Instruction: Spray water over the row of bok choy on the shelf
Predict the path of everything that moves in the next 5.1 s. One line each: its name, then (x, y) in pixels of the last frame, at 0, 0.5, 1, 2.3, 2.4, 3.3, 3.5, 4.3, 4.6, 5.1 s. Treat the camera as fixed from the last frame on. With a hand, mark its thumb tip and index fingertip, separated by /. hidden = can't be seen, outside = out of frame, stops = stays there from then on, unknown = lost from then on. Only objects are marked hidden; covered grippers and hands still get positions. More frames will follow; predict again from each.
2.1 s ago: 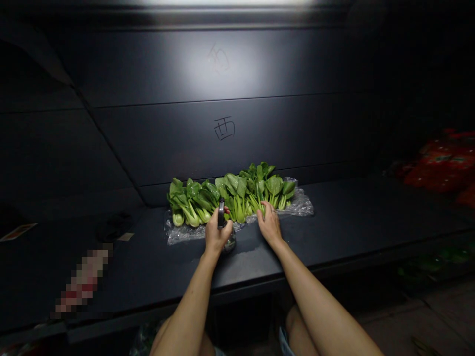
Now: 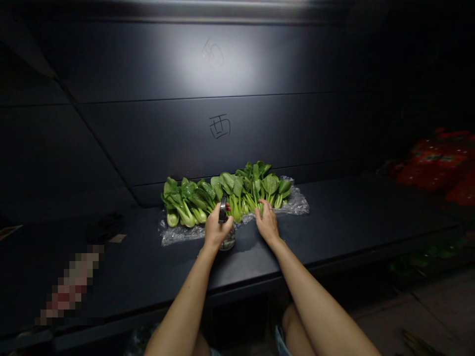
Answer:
clear spray bottle with black nozzle: (226, 226) (229, 231) (230, 232) (242, 230) (243, 230) (245, 226) (240, 225) (225, 227) (222, 227) (216, 227)
left hand: (230, 217)/(230, 208) (234, 221)/(235, 212) (235, 223)/(237, 214) (248, 222)/(250, 215) (249, 221)/(250, 215) (252, 217)/(252, 210) (246, 216)/(247, 208) (230, 217)/(231, 209) (226, 217)/(226, 209) (221, 216)/(219, 209)
right hand: (257, 209)/(257, 201) (259, 209)/(259, 201) (262, 209)/(262, 201) (272, 208)/(272, 199) (273, 208)/(273, 199) (275, 207)/(280, 197) (274, 206)/(278, 196) (268, 206)/(271, 196) (264, 207)/(267, 196) (261, 207)/(263, 197)

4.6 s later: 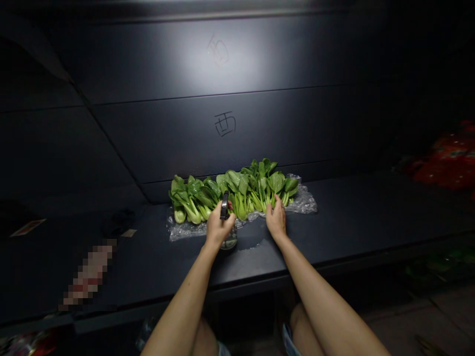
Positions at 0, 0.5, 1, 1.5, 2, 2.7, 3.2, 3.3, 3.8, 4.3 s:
clear spray bottle with black nozzle: (227, 224) (222, 224) (218, 226) (218, 228) (218, 227) (215, 229) (216, 232) (217, 233) (220, 229) (217, 229)
left hand: (231, 214)/(232, 206) (226, 214)/(224, 206) (222, 215)/(220, 207) (220, 215)/(219, 206) (222, 217)/(221, 206) (219, 218)/(218, 208) (221, 220)/(221, 214) (222, 221)/(223, 214) (225, 216)/(225, 208) (223, 216)/(221, 208)
right hand: (270, 205)/(273, 194) (267, 205)/(269, 195) (267, 206)/(267, 196) (267, 206)/(266, 198) (263, 211)/(259, 205) (258, 212)/(255, 205) (254, 206)/(252, 199) (254, 205)/(252, 198) (255, 207)/(252, 199) (257, 209)/(254, 201)

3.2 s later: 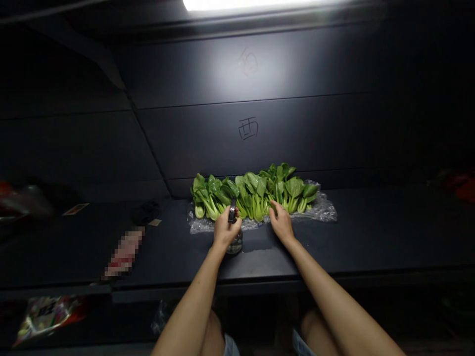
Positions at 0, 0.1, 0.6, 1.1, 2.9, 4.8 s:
clear spray bottle with black nozzle: (233, 229) (234, 230) (238, 227) (235, 226) (219, 231) (201, 230)
left hand: (238, 218)/(239, 213) (240, 219)/(241, 213) (244, 214)/(243, 207) (241, 215)/(240, 207) (223, 213)/(221, 206) (203, 216)/(203, 210)

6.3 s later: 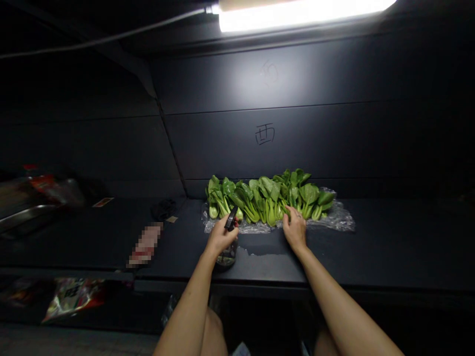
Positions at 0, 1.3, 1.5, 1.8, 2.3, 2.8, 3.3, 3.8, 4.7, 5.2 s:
clear spray bottle with black nozzle: (228, 238) (251, 231) (253, 230) (257, 229) (264, 230) (269, 228) (270, 227) (270, 228) (273, 230) (277, 230)
left hand: (237, 230)/(238, 222) (256, 223)/(257, 214) (257, 222)/(258, 214) (261, 222)/(261, 212) (268, 222)/(269, 212) (275, 222)/(277, 214) (275, 220)/(276, 214) (277, 221)/(278, 215) (281, 224)/(283, 219) (286, 224)/(287, 219)
right hand: (286, 215)/(284, 207) (293, 217)/(290, 208) (293, 217)/(290, 208) (292, 217)/(289, 209) (295, 217)/(292, 209) (299, 216)/(296, 207) (303, 216)/(300, 207) (305, 217)/(303, 208) (313, 218)/(313, 207) (314, 218)/(315, 207)

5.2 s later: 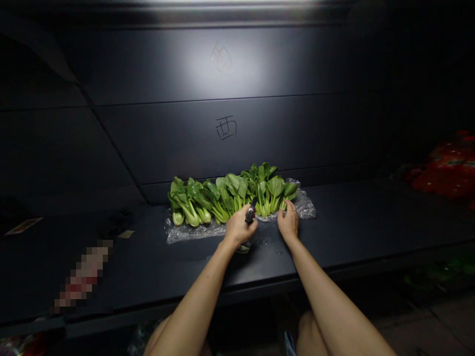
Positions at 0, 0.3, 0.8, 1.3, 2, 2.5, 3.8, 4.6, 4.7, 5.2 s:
clear spray bottle with black nozzle: (246, 228) (247, 227) (246, 228) (245, 228) (242, 228) (234, 230) (222, 230) (217, 232) (215, 231) (210, 232)
left hand: (253, 221)/(255, 215) (253, 220)/(256, 213) (253, 220)/(254, 212) (252, 220)/(253, 212) (248, 220)/(250, 212) (239, 221)/(240, 213) (227, 221)/(227, 212) (221, 221)/(220, 212) (219, 221)/(218, 211) (214, 220)/(212, 211)
right hand: (282, 209)/(282, 199) (282, 209)/(283, 199) (282, 210)/(283, 199) (282, 210)/(284, 199) (281, 206)/(282, 196) (279, 207)/(280, 197) (265, 207)/(266, 197) (254, 207)/(256, 198) stops

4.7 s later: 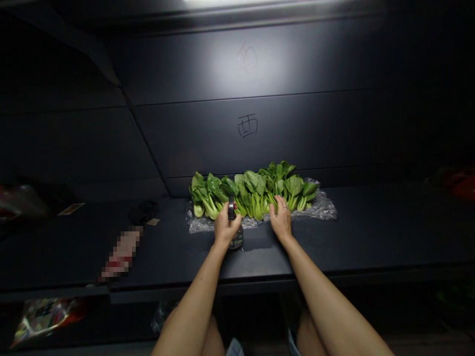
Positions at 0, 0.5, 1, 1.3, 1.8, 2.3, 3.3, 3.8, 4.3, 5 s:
clear spray bottle with black nozzle: (234, 224) (229, 225) (230, 226) (230, 226) (227, 226) (227, 229) (222, 229) (215, 227) (209, 227) (208, 228)
left hand: (238, 215)/(237, 206) (233, 214)/(231, 206) (234, 217)/(235, 208) (234, 217)/(235, 210) (230, 217)/(231, 210) (233, 220)/(234, 214) (227, 218)/(227, 211) (218, 216)/(217, 208) (213, 214)/(211, 207) (212, 217)/(210, 209)
right hand: (272, 204)/(273, 196) (270, 205)/(271, 196) (270, 205)/(270, 197) (267, 206)/(265, 203) (263, 207)/(263, 204) (265, 207)/(263, 202) (263, 206)/(264, 197) (259, 206)/(260, 196) stops

